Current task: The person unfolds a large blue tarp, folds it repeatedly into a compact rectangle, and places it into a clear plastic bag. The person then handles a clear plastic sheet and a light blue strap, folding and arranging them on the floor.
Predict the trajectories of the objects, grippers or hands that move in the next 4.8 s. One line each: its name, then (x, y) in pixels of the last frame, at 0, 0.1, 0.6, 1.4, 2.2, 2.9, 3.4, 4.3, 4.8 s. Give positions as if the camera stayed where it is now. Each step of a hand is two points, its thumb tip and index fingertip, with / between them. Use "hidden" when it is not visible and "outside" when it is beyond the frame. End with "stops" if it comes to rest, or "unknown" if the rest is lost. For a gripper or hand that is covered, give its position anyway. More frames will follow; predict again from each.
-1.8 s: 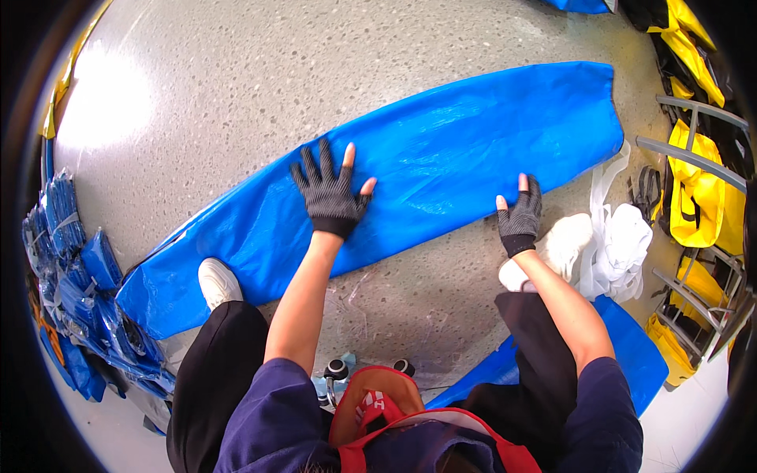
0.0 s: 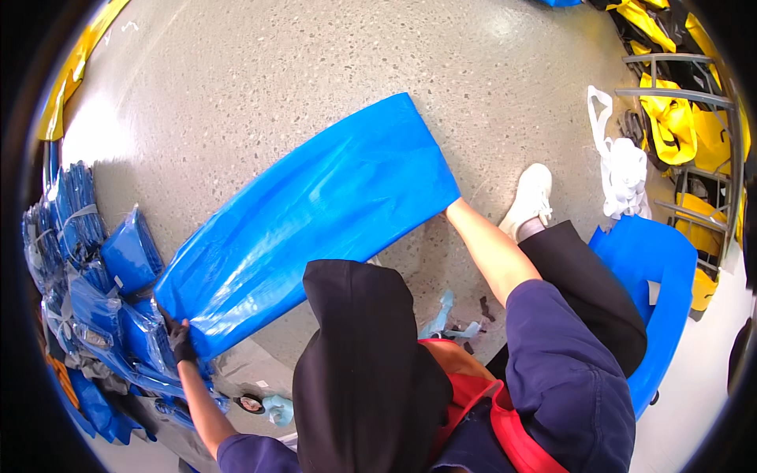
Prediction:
blue tarp: (319, 207) (313, 204) (336, 186) (347, 177) (313, 205) (331, 196) (361, 194) (379, 171) (401, 174)
left hand: (178, 314)/(165, 306) (187, 306)/(174, 304) (207, 245)/(198, 245) (210, 224)/(206, 225) (313, 250)/(289, 227) (324, 180)/(300, 162) (346, 229)/(333, 210) (377, 232)/(359, 211) (420, 170)/(402, 131)
right hand: (415, 172)/(421, 166) (427, 166)/(434, 162) (465, 249)/(465, 238) (443, 157)/(466, 135) (244, 209)/(217, 173) (245, 218)/(244, 221) (340, 181)/(326, 200) (288, 200)/(267, 177) (480, 151)/(504, 124)

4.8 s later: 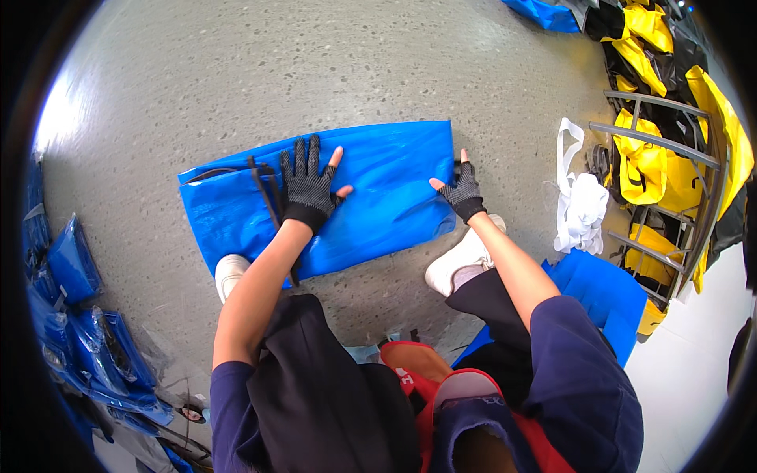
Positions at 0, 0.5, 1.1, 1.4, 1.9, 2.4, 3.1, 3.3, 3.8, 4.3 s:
blue tarp: (337, 199) (333, 197) (287, 207) (292, 208) (291, 200) (286, 208) (291, 208) (291, 208) (257, 214) (237, 221)
left hand: (357, 198)/(341, 153) (386, 213)/(373, 151) (313, 196)/(318, 159) (323, 188)/(321, 151) (343, 231)/(323, 183) (334, 219)/(307, 168) (290, 214)/(283, 179) (293, 212)/(279, 178) (288, 213)/(272, 181) (211, 217)/(216, 209)
right hand: (429, 179)/(461, 150) (421, 227)/(433, 186) (295, 255)/(298, 221) (354, 250)/(373, 220) (377, 250)/(362, 232) (346, 248)/(394, 202) (359, 226)/(391, 190) (360, 227)/(393, 191) (268, 276)/(276, 205) (210, 282)/(207, 224)

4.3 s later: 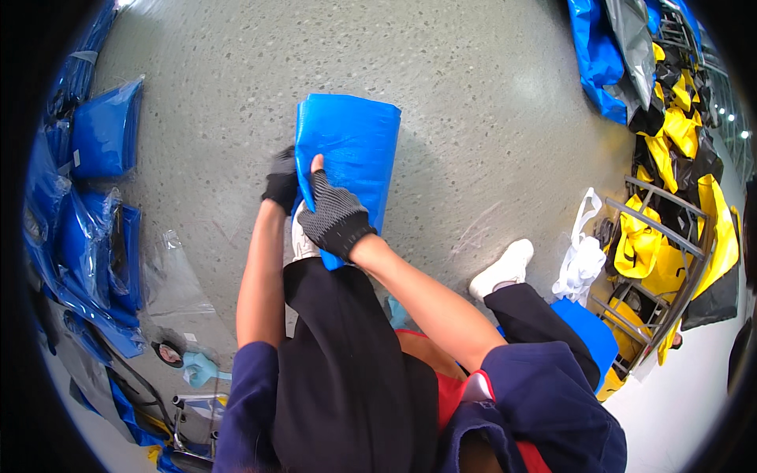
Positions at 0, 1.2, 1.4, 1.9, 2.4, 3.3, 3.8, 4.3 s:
blue tarp: (349, 166) (350, 169) (355, 169) (350, 231) (245, 317) (274, 267) (212, 220) (206, 209)
clear plastic bag: (177, 284) (177, 284) (177, 284) (177, 284) (177, 284) (187, 278) (192, 288) (191, 290)
left hand: (313, 151)/(314, 148) (334, 200)/(297, 175) (334, 200)/(302, 174) (340, 243)/(341, 240) (238, 347)/(223, 331) (225, 282)/(206, 273) (212, 255)/(187, 263) (208, 266)/(193, 264)
right hand: (306, 209)/(329, 154) (320, 119)/(352, 84) (320, 123)/(346, 107) (336, 185)/(334, 146) (272, 298)/(255, 272) (269, 260)/(287, 231) (192, 211)/(213, 181) (185, 205)/(203, 177)

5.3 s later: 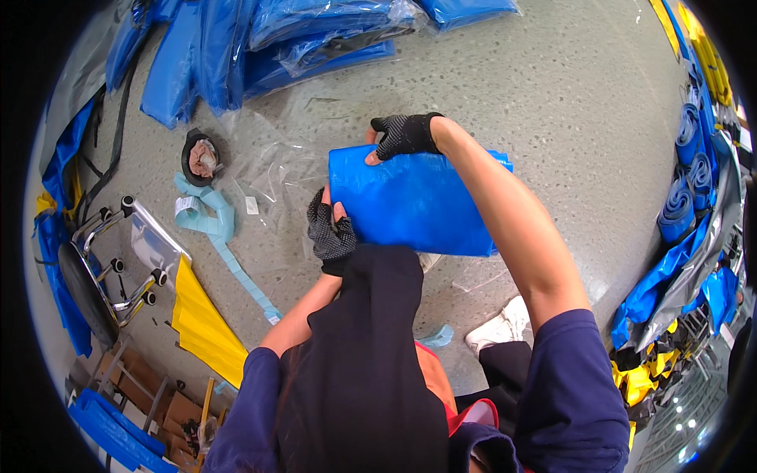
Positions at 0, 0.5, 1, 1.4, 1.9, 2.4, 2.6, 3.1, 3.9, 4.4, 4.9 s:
blue tarp: (416, 201) (460, 245) outside outside outside outside outside outside outside outside outside
clear plastic bag: (290, 166) (381, 134) hidden (609, 429) (581, 448) (515, 450) (523, 454) outside outside outside outside
left hand: (339, 202)/(327, 185) (418, 205)/(430, 197) unknown
right hand: (370, 167)/(371, 139) (480, 209)/(480, 193) outside/(628, 471) (536, 441)/(526, 435) outside/(527, 454) outside/(487, 452) outside/(510, 463) outside outside (601, 443)/(593, 426) (546, 470)/(547, 445)

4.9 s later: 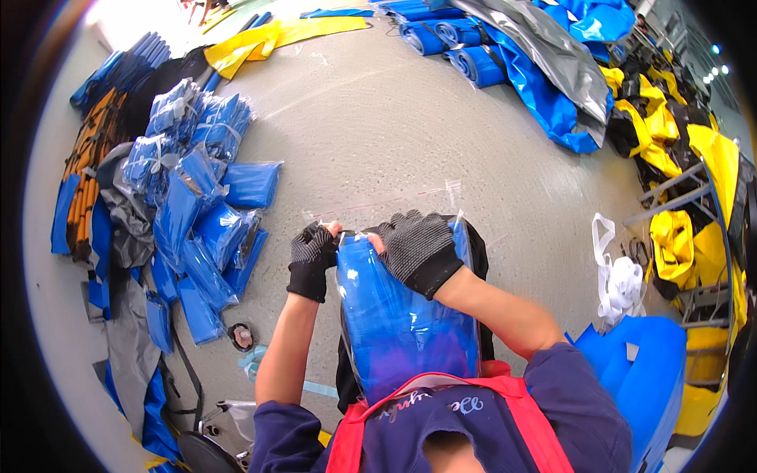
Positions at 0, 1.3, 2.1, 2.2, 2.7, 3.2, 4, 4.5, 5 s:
blue tarp: (408, 310) (419, 288) (413, 302) (414, 303) (424, 304) (323, 200) (294, 160) stops
clear plastic bag: (406, 298) (419, 286) (411, 300) (412, 301) (423, 301) (320, 198) (294, 160) stops
left hand: (333, 219)/(337, 226) (393, 212)/(381, 150) (340, 266)/(354, 252) (337, 272)/(355, 253) (390, 219)/(388, 220) (213, 248)/(238, 248) (379, 350)/(378, 358) (387, 384)/(389, 384) (281, 440)/(272, 436)
right hand: (373, 236)/(389, 235) (411, 179)/(420, 163) (442, 251)/(421, 242) (443, 253)/(420, 244) (410, 218)/(410, 204) (461, 182)/(459, 159) (512, 169)/(511, 172) (335, 169)/(330, 166) (269, 325)/(269, 319)

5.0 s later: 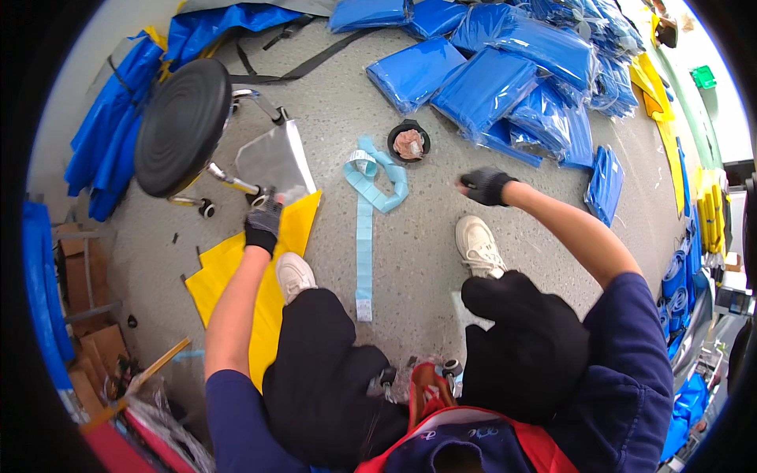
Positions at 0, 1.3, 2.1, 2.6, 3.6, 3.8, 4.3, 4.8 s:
stack of clear plastic bags: (276, 163) (288, 186) (337, 203) (328, 206) stops
light blue label strip: (373, 189) (373, 189) (390, 189) (399, 241) (333, 273) (333, 280) (327, 270) (337, 276)
yellow triangular sheet: (246, 284) (232, 311) (238, 303) stops
left hand: (271, 207)/(272, 193) (257, 239)/(243, 232) (325, 224)/(294, 205) (384, 286)/(391, 277) (286, 254)/(282, 238) (325, 261)/(325, 249) (317, 291)/(310, 283) (334, 282)/(328, 278)
right hand: (462, 190)/(463, 186) (312, 194)/(320, 189) (393, 165)/(400, 158) (391, 240)/(385, 201) (365, 274)/(363, 259) (359, 270)/(358, 263) (343, 228)/(352, 225) (351, 248)/(358, 249)

